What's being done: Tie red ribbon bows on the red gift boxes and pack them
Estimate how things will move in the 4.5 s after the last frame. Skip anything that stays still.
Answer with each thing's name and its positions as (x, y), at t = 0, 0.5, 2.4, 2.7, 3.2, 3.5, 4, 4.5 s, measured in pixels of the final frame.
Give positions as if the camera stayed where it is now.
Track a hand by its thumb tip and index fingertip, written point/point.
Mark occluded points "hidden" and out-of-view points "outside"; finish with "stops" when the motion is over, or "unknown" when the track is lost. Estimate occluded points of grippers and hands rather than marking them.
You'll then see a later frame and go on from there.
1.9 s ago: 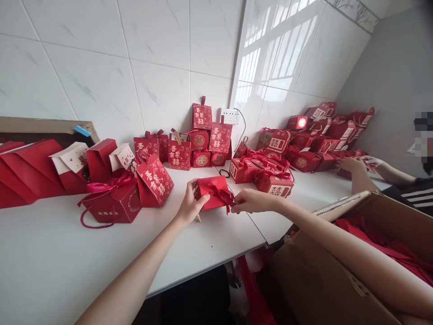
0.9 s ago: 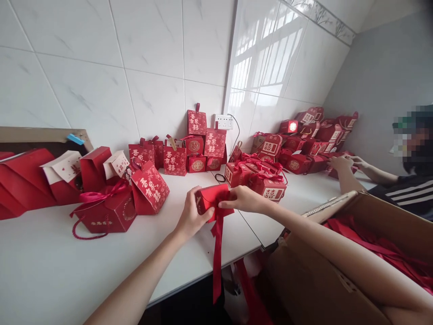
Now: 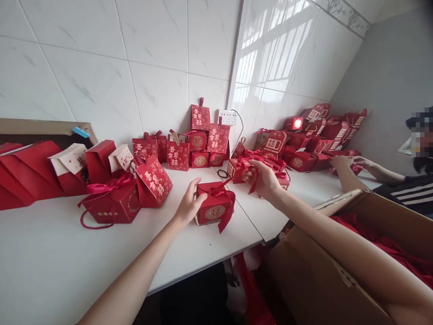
red gift box with gold emblem and rope handles: (212, 205) (215, 210) (215, 208) (216, 207) (214, 212) (213, 212) (211, 215) (212, 218)
red satin ribbon: (226, 191) (229, 197) (218, 193) (216, 192) (213, 199) (214, 198) (212, 186) (215, 178)
left hand: (206, 195)/(203, 182) (209, 197)/(213, 192) unknown
right hand: (249, 163)/(252, 167) (233, 183)/(234, 182) (222, 195)/(233, 200) (223, 193)/(233, 198) (227, 197)/(240, 197) (228, 198)/(241, 201) (235, 147)/(234, 158) (259, 127)/(240, 154)

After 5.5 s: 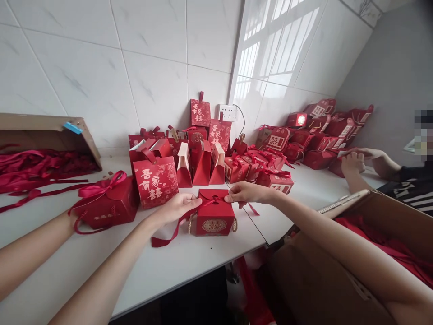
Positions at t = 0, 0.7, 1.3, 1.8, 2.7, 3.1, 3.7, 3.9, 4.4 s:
red satin ribbon: (212, 200) (214, 204) (216, 200) (218, 197) (227, 196) stops
pair of red gift bags, one with a cream flap: (173, 161) (173, 161) (173, 161) (173, 161) (223, 158) (292, 133) (328, 176) (338, 172) (338, 172)
left hand: (204, 200)/(198, 211) (205, 207)/(194, 216) (211, 203)/(203, 209) (212, 202)/(207, 198) (198, 200)/(201, 200) (202, 201)/(204, 201) (204, 206)/(205, 201) stops
right hand: (223, 204)/(236, 202) (228, 203)/(235, 207) (219, 193)/(219, 201) (219, 199)/(215, 199) (237, 152)/(233, 144) (313, 126)/(314, 116) (317, 160)/(313, 155) (247, 149)/(249, 145) unknown

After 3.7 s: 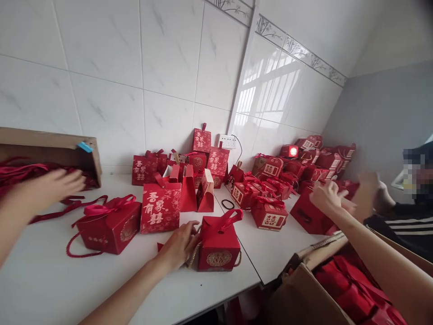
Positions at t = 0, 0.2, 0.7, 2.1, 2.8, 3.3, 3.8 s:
pair of red gift bags, one with a cream flap: (197, 190) (197, 190) hidden (314, 188) (336, 215) stops
plain red gift bag: (173, 174) (173, 174) (173, 174) (173, 174) (173, 174) (181, 179) (312, 165)
right hand: (310, 191)/(306, 186) (244, 178)/(246, 173) unknown

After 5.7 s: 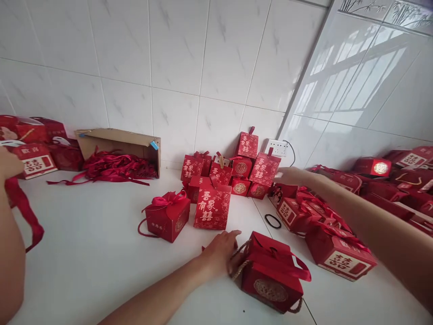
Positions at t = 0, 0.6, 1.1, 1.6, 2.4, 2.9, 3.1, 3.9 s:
red satin ribbon: (281, 259) (281, 259) (281, 259) (281, 259) (281, 259) (276, 250) (280, 251) (286, 255)
red floral gift box with gold characters: (212, 207) (212, 207) (221, 203) (230, 199) (219, 182) (223, 183) stops
left hand: (242, 256)/(242, 234) (239, 261)/(241, 237) (237, 257)/(241, 234) (238, 255)/(241, 234) (237, 254)/(241, 233) (247, 242)/(245, 248) (254, 248)/(247, 254) (264, 248)/(245, 250)
right hand: (270, 179)/(273, 177) (191, 193)/(189, 175) unknown

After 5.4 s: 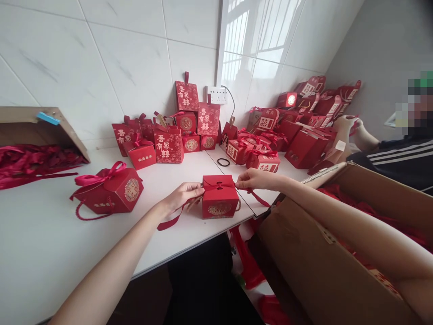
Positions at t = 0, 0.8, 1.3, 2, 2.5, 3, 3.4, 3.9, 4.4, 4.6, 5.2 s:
red satin ribbon: (219, 186) (216, 179) (219, 180) (217, 181) (217, 176) (216, 178) (220, 177) (219, 181) (215, 182) (217, 182) (221, 183)
left hand: (207, 190)/(199, 198) (209, 185)/(208, 183) (213, 180)/(211, 182) (210, 177)/(208, 182) (219, 167)/(216, 168) (217, 184)/(215, 185) (220, 177)/(220, 184) (216, 175)/(218, 179) (207, 175)/(206, 185) (206, 177)/(205, 184) (210, 181)/(210, 186)
right hand: (233, 188)/(244, 190) (219, 178)/(212, 179) (219, 180)/(215, 178) (219, 180)/(215, 179) (219, 181)/(217, 183) (218, 178)/(222, 175) (220, 177)/(220, 177) (222, 184)/(221, 182) (229, 178)/(228, 182) (233, 176)/(233, 183) (232, 181)/(232, 187)

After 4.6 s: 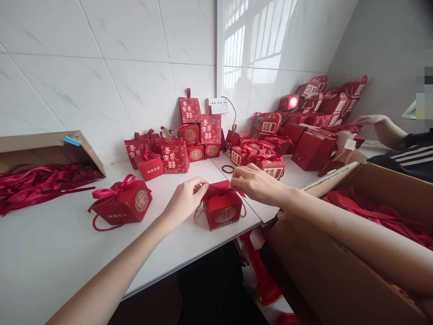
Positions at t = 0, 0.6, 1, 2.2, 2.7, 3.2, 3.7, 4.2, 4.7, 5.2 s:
left hand: (208, 185)/(209, 191) (212, 188)/(213, 194) (213, 194)/(216, 198) (207, 195)/(207, 199) (207, 194)/(206, 200) (207, 194)/(207, 199) (207, 195)/(200, 206) (217, 192)/(219, 197) (222, 196)/(223, 199) (220, 197)/(209, 176)
right hand: (235, 183)/(236, 189) (235, 187)/(235, 193) (235, 188)/(234, 194) (226, 195)/(235, 198) (229, 197)/(239, 197) (232, 199)/(242, 197) (235, 202)/(245, 197) (230, 190)/(240, 198) (232, 185)/(237, 189) (233, 191)/(241, 194)

